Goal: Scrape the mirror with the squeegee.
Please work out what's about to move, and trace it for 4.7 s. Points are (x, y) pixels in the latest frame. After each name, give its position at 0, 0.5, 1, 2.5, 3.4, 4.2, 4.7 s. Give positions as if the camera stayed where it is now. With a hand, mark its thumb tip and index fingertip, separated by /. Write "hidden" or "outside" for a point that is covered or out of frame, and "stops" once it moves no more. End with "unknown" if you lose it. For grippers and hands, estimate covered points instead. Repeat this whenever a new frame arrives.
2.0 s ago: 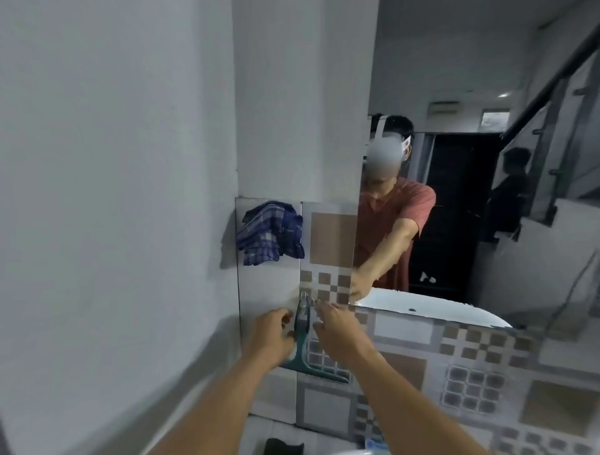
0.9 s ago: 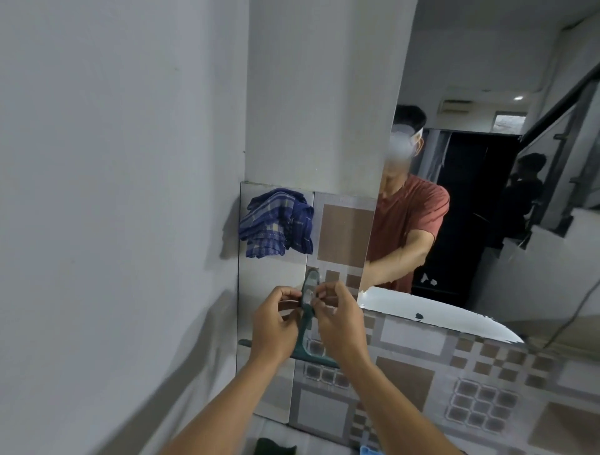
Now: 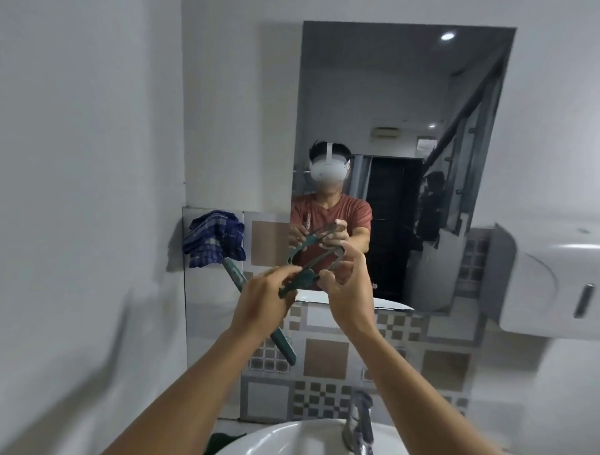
teal squeegee: (277, 298) (299, 266) (316, 241) (330, 87) (347, 83) (388, 81) (402, 77)
left hand: (295, 292)/(299, 265) (315, 269)/(328, 244) (318, 245)/(333, 233) (335, 202)/(328, 166) (338, 197)/(328, 165) (336, 198)/(330, 158) (335, 199)/(329, 159)
right hand: (323, 272)/(340, 244) (351, 268)/(350, 242) (351, 255)/(354, 228) (354, 79)/(344, 68) (370, 80)/(360, 71) (415, 88)/(409, 73) (425, 86)/(429, 72)

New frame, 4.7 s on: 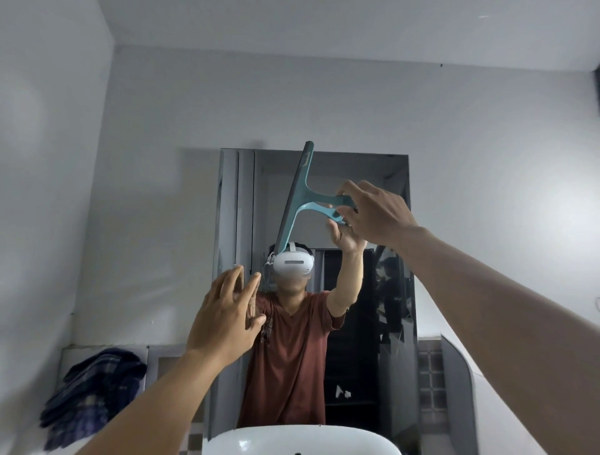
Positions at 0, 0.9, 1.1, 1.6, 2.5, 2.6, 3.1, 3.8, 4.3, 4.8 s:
teal squeegee: (312, 197) (355, 197) (354, 199) (368, 199) (378, 233) (375, 236) (337, 255) (290, 256) (268, 261) (284, 267)
left hand: (263, 321)/(253, 275) (262, 319)/(255, 270) (262, 328)/(256, 278) (262, 325)/(255, 277) (255, 345)/(251, 299) (252, 349)/(249, 305) (245, 361)/(244, 317) (240, 376)/(240, 328) (240, 381)/(237, 335) (240, 379)/(235, 335)
right hand: (338, 203)/(341, 190) (382, 215)/(383, 205) (380, 216)/(379, 204) (395, 213)/(393, 202) (381, 260)/(385, 256) (375, 262)/(380, 259) (316, 268)/(329, 278) (271, 279)/(287, 280) (263, 292)/(278, 285) (304, 293)/(306, 274)

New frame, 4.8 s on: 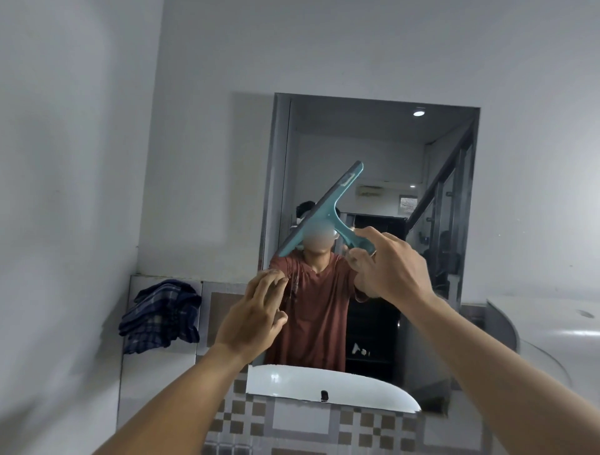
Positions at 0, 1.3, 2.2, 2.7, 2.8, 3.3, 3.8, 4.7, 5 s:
teal squeegee: (335, 220) (417, 225) (416, 268) (350, 289) (344, 290) (306, 294) (327, 297) (414, 270) (430, 278)
left hand: (284, 319)/(281, 279) (297, 247)/(297, 227) (290, 228)/(298, 192) (281, 220)/(290, 191) (281, 219)/(289, 191) (280, 220)/(289, 192) (281, 229)/(287, 202) (297, 276)/(295, 235) (296, 277)/(295, 235)
right hand: (353, 245)/(356, 228) (448, 248)/(443, 232) (410, 295)/(418, 284) (324, 311)/(338, 306) (319, 313)/(332, 310) (304, 332)/(317, 306) (358, 329)/(351, 301) (446, 297)/(436, 267) (454, 312)/(451, 288)

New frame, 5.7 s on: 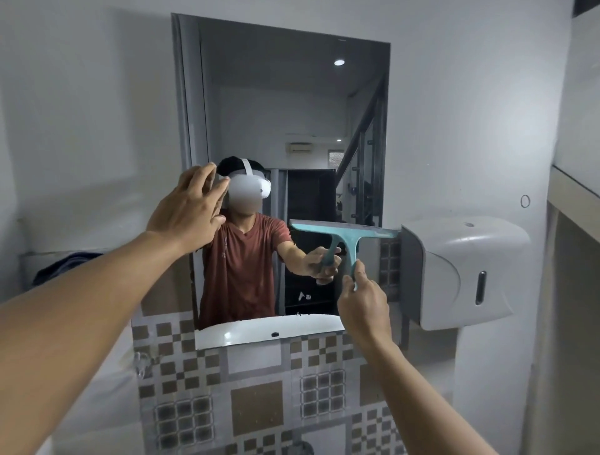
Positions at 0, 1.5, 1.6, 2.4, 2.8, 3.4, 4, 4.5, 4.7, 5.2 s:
teal squeegee: (352, 244) (256, 299) (262, 301) (323, 286) (346, 279) (349, 303) (324, 328) (306, 334) (294, 338) (253, 351)
left hand: (220, 223)/(221, 178) (217, 216)/(220, 176) (218, 215)/(217, 180) (227, 254)/(229, 214) (226, 254)/(227, 215) (225, 253)/(226, 216) (224, 244)/(221, 211) (222, 245)/(217, 210) stops
right hand: (350, 275)/(359, 255) (259, 335)/(266, 308) (271, 336)/(277, 307) (350, 321)/(344, 289) (369, 310)/(366, 279) (354, 336)/(360, 313) (306, 352)/(304, 352) (281, 349)/(288, 346) (266, 356)/(283, 349) (218, 380)/(234, 367)

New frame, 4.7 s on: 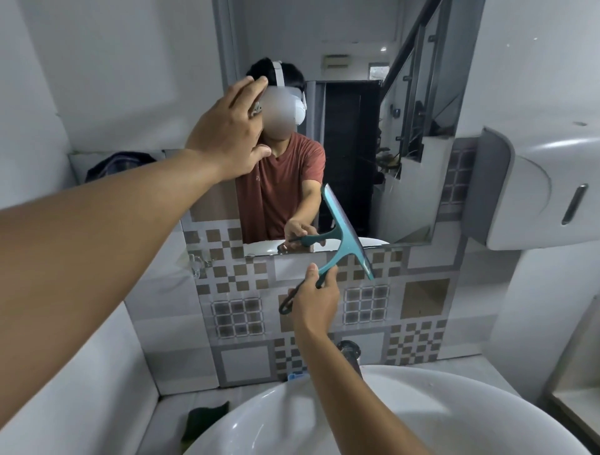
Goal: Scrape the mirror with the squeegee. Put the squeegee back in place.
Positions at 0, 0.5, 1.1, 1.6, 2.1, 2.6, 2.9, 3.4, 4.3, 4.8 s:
teal squeegee: (343, 250) (300, 260) (286, 273) (288, 296) (327, 290) (316, 310) (278, 311) (241, 342) (165, 354) (174, 314)
left hand: (268, 148)/(259, 104) (270, 148)/(256, 108) (271, 152)/(266, 90) (268, 150)/(260, 116) (316, 252)/(323, 232) (337, 287)/(346, 276) (303, 288)/(312, 280) (265, 263)/(271, 252) (183, 308)/(182, 279) (189, 286)/(187, 256)
right hand: (315, 265)/(330, 261) (269, 284)/(282, 274) (281, 308)/(293, 288) (296, 328)/(296, 322) (360, 306)/(358, 281) (371, 301)/(369, 270) (346, 273)/(348, 252) (266, 229)/(268, 193) (195, 295)/(191, 277) (200, 273)/(196, 258)

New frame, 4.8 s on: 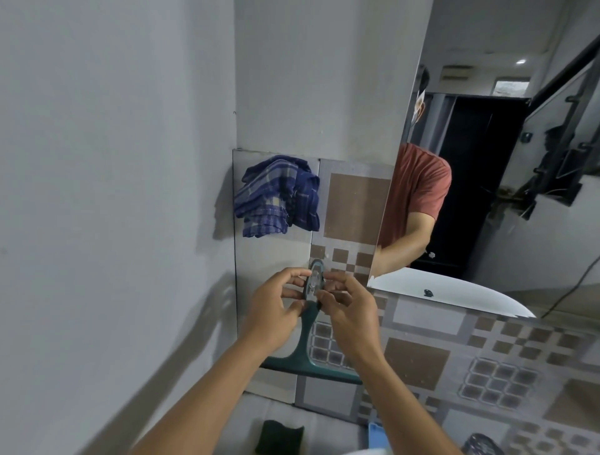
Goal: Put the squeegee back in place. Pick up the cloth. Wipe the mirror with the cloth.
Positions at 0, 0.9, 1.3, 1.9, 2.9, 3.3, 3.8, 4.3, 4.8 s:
teal squeegee: (304, 342) (310, 332) (324, 327) (324, 327) (324, 327) (324, 327) hidden hidden hidden
blue plaid cloth: (277, 195) (277, 195) (277, 195) (279, 197) (321, 186) (442, 163) (595, 18) outside outside
left hand: (306, 304)/(313, 272) (302, 314)/(306, 297) (281, 214)/(283, 213) (270, 164)/(271, 146) (321, 147)/(325, 133) (431, 95)/(426, 106) outside outside (499, 133)/(495, 45)
right hand: (320, 294)/(320, 277) (318, 311)/(320, 290) (323, 213)/(323, 195) (292, 174)/(296, 185) (338, 153)/(340, 141) (474, 108)/(483, 85) outside outside outside

